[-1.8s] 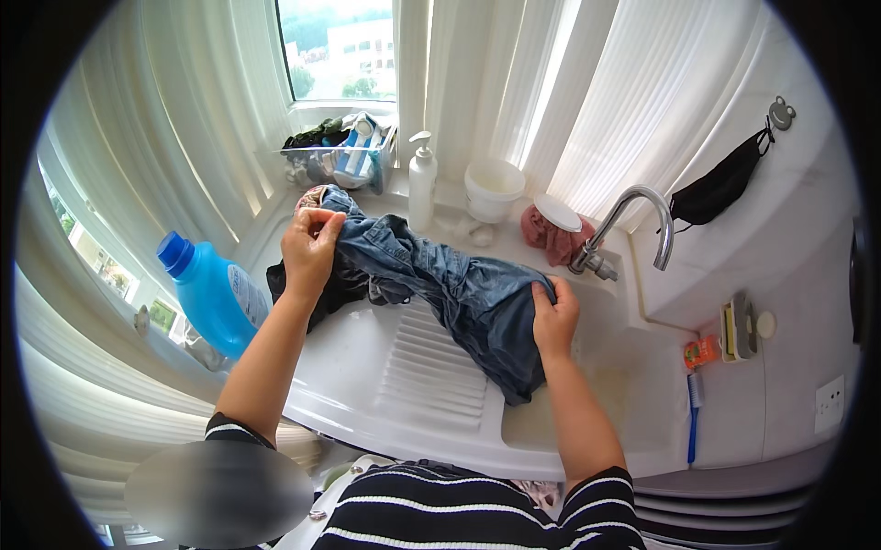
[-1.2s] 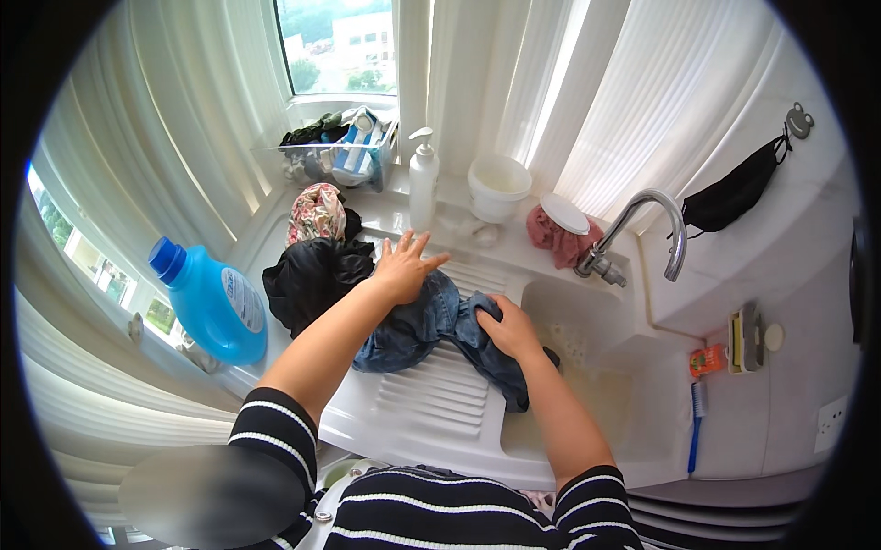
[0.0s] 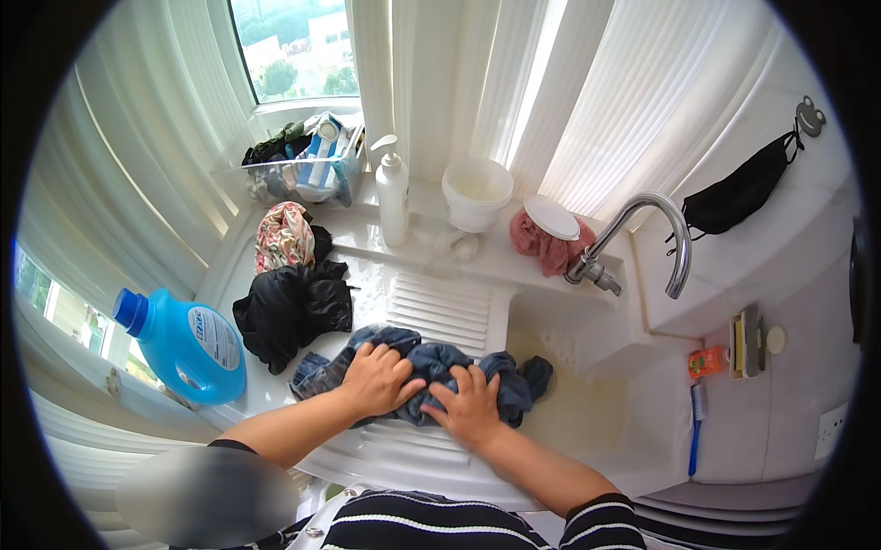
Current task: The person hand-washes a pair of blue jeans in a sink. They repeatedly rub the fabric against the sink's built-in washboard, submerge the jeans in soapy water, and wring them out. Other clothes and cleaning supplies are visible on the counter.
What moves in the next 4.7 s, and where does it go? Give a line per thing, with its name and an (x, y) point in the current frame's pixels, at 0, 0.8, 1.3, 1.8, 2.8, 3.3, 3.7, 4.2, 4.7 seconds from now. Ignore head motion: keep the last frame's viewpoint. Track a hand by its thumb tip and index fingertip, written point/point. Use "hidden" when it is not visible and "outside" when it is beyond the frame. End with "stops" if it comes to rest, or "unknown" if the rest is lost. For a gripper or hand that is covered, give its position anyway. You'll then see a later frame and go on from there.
blue jeans: (431, 368) (430, 342) (436, 349) (437, 346) (433, 342) (431, 340) (433, 324) stops
left hand: (420, 386)/(400, 374) (436, 347)/(424, 315) (435, 356)/(424, 348) (443, 366)/(430, 312) (448, 338)/(427, 321) (449, 326)/(435, 298) (456, 299)/(437, 281) (449, 311)/(431, 296) (317, 252)/(299, 260)
right hand: (424, 413)/(431, 387) (428, 378)/(440, 339) (441, 377)/(441, 341) (441, 374)/(458, 344) (437, 377)/(454, 325) (453, 331)/(458, 303) (462, 303)/(466, 281) (449, 315)/(459, 311) (561, 318)/(551, 327)

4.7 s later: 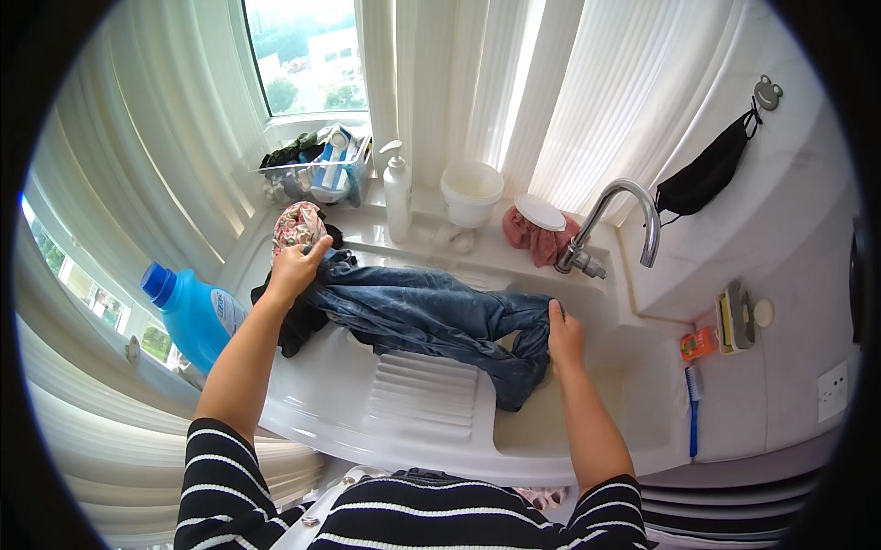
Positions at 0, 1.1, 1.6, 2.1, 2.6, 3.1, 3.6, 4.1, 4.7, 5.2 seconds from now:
blue jeans: (434, 313) (459, 343) (427, 314) (439, 329) (446, 329) (427, 323) (444, 329) (438, 324) stops
left hand: (330, 243)/(312, 253) (423, 313)/(415, 305) (411, 286)/(396, 241) (407, 295)/(390, 301) (402, 325)/(396, 298) (388, 317)/(384, 274) (450, 295)/(435, 293) (418, 273)/(405, 257) (406, 360)/(401, 349) (421, 374)/(419, 351)
right hand: (552, 302)/(544, 313) (551, 357)/(554, 334) (490, 356)/(495, 321) (528, 304)/(525, 323) (525, 302)/(530, 325) (517, 371)/(531, 355) (559, 387)/(565, 384) (510, 427)/(519, 413) (552, 317)/(545, 338) (556, 325)/(544, 341)

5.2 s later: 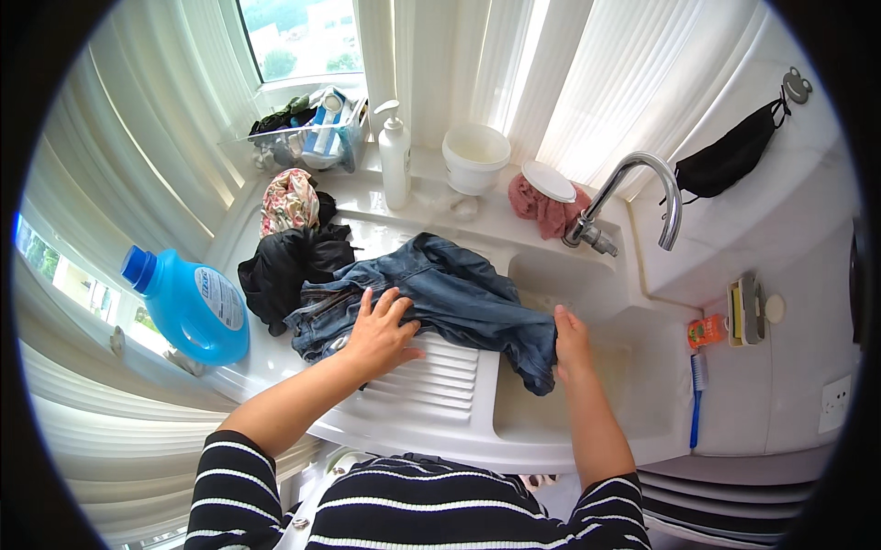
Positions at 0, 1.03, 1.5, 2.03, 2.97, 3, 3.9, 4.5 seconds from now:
blue jeans: (432, 300) (434, 324) (435, 324) (441, 329) (440, 331) (440, 333) (427, 318) (432, 311)
left hand: (416, 352)/(415, 327) (422, 344)/(419, 296) (418, 337)/(414, 300) (390, 360)/(378, 351) (428, 307)/(421, 290) (436, 325)/(431, 303) (394, 267)/(389, 280) (418, 301)/(394, 294)
right hand: (561, 303)/(547, 319) (507, 396)/(501, 385) (513, 326)/(518, 320) (582, 349)/(585, 339) (522, 347)/(527, 328) (515, 357)/(518, 336) (506, 324)/(514, 288) (517, 285)/(531, 291)

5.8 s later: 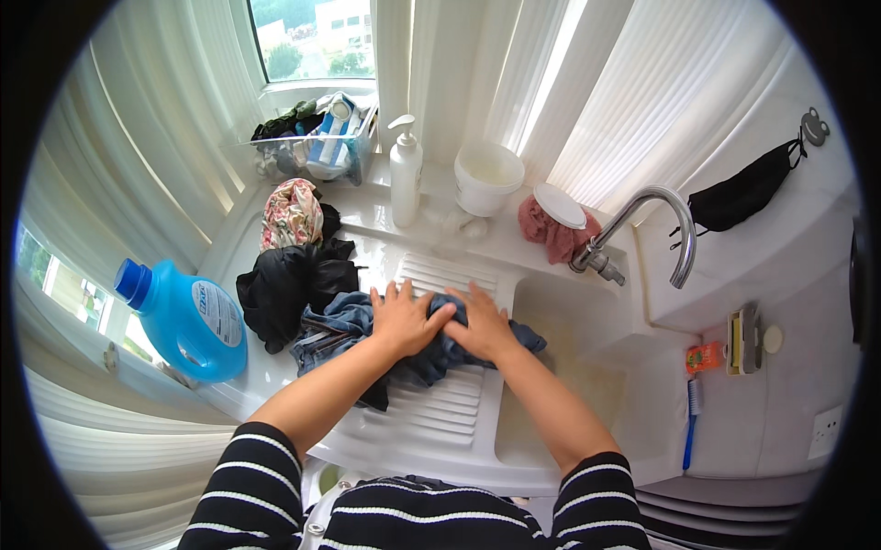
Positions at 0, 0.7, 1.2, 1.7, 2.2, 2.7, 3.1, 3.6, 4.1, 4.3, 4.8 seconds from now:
blue jeans: (416, 346) (411, 364) (411, 362) (414, 358) (416, 373) (422, 365) (428, 354) (418, 360) (418, 341) (428, 357) (423, 360)
left hand: (445, 312)/(423, 291) (442, 381)/(425, 375) (439, 383)/(426, 368) (439, 380)/(419, 375) (427, 403)/(413, 379) (424, 393)/(413, 360) (433, 363)/(412, 349) (447, 373)/(437, 356) (455, 354)/(435, 335) (447, 391)/(426, 374) (447, 401)/(424, 378)
right hand: (441, 329)/(454, 290) (433, 400)/(447, 386) (434, 395)/(437, 367) (429, 401)/(440, 381) (432, 416)/(445, 396) (421, 413)/(434, 376) (437, 397)/(445, 365) (438, 402)/(441, 357) (442, 374)/(451, 336) (443, 394)/(446, 376) (438, 408)/(443, 384)

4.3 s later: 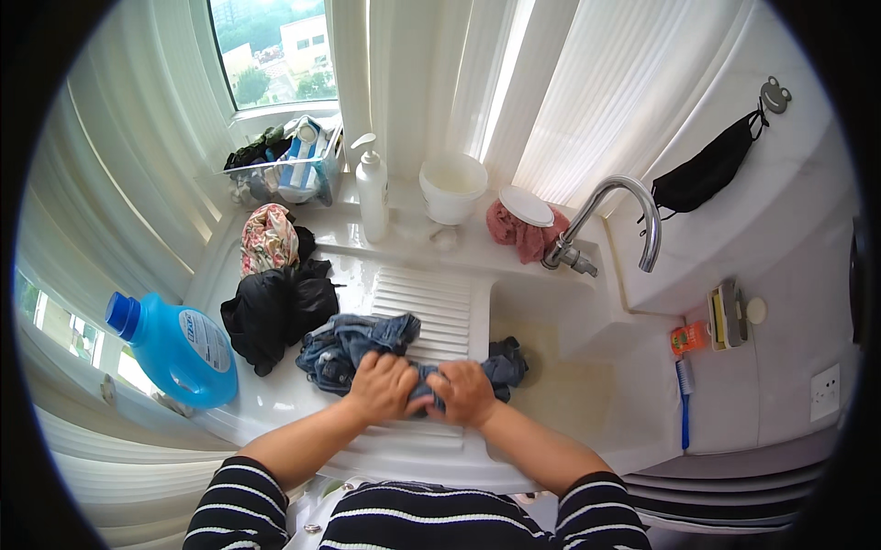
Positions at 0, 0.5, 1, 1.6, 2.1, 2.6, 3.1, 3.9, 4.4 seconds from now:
blue jeans: (409, 363) (405, 366) (404, 363) (398, 348) (402, 346) (402, 337) (403, 343) (394, 320) (379, 334)
left hand: (431, 394)/(409, 379) (432, 404)/(407, 384) (429, 404)/(407, 373) (428, 339)/(412, 343) (416, 333)/(386, 323) (423, 322)/(400, 313) (419, 338)/(401, 335) (336, 246)/(320, 267) (415, 316)/(392, 289)
right hand: (428, 398)/(429, 380) (425, 412)/(426, 388) (428, 406)/(427, 372) (430, 347)/(429, 338) (426, 352)/(435, 329) (419, 341)/(430, 322) (412, 364)/(422, 336) (515, 338)/(527, 327) (418, 337)/(434, 312)

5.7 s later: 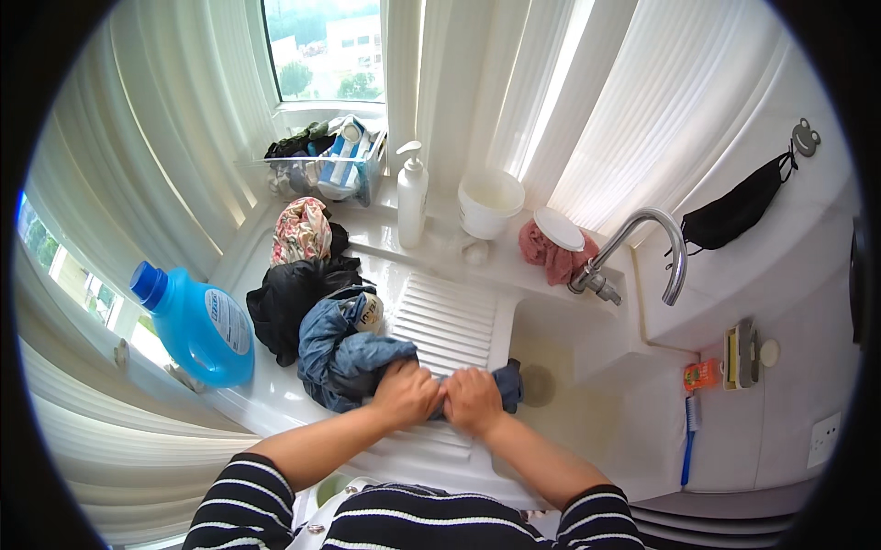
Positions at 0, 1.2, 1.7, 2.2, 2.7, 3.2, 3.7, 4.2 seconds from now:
blue jeans: (390, 368) (389, 336) (391, 337) (394, 338) (407, 338) (417, 339) (422, 324) (405, 347)
left hand: (442, 391)/(426, 392) (454, 311)/(436, 297) (448, 310)/(433, 311) (450, 310)/(446, 304) (419, 363)/(416, 324) (441, 346)/(435, 314) (409, 287)/(411, 308) (415, 369)/(401, 357)
right hand: (442, 392)/(447, 388) (450, 331)/(459, 314) (451, 333)/(457, 323) (461, 327)/(461, 320) (502, 389)/(505, 361) (511, 377)/(529, 345) (539, 346)/(542, 347) (456, 367)/(481, 321)

